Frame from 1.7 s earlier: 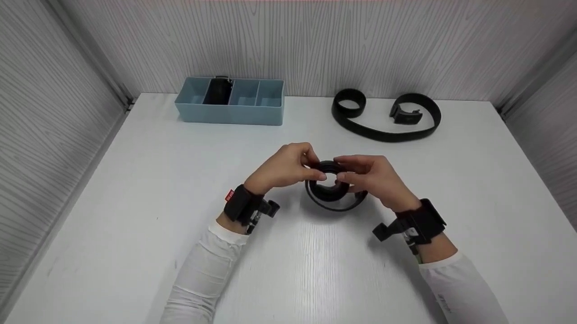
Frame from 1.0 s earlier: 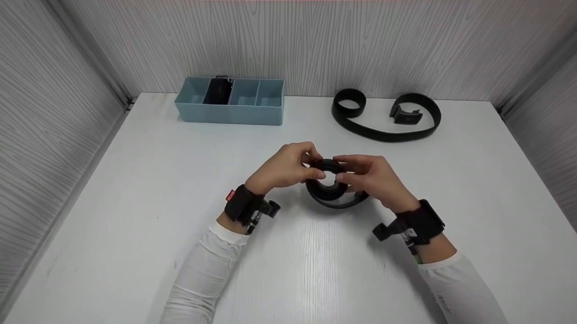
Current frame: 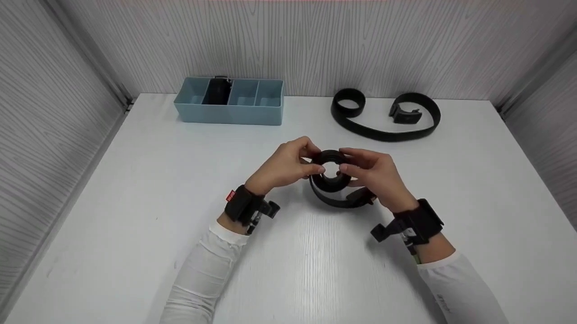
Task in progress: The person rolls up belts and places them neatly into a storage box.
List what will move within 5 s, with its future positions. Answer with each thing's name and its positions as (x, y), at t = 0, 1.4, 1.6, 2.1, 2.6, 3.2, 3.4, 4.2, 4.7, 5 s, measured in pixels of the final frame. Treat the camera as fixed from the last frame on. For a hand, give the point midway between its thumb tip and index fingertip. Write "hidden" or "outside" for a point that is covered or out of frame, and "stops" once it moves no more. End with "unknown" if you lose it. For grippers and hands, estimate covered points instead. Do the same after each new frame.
right hand: (336, 154) (331, 163) (334, 157) (330, 164) (338, 153) (333, 158) (339, 150) (336, 155) stops

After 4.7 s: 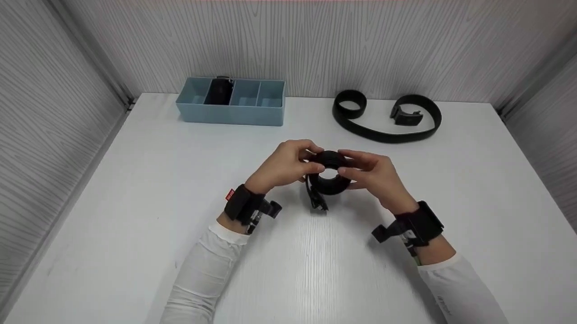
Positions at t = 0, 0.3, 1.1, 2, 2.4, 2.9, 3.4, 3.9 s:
black leather belt: (329, 185) (329, 188) (336, 165) (332, 157) (331, 156) (331, 163) (335, 165) (341, 144)
left hand: (321, 158) (321, 159) (321, 141) (316, 135) (313, 134) (316, 142) (320, 143) (337, 154)
right hand: (335, 157) (334, 159) (325, 167) (351, 142) (347, 139) (347, 143) (350, 146) (347, 148)

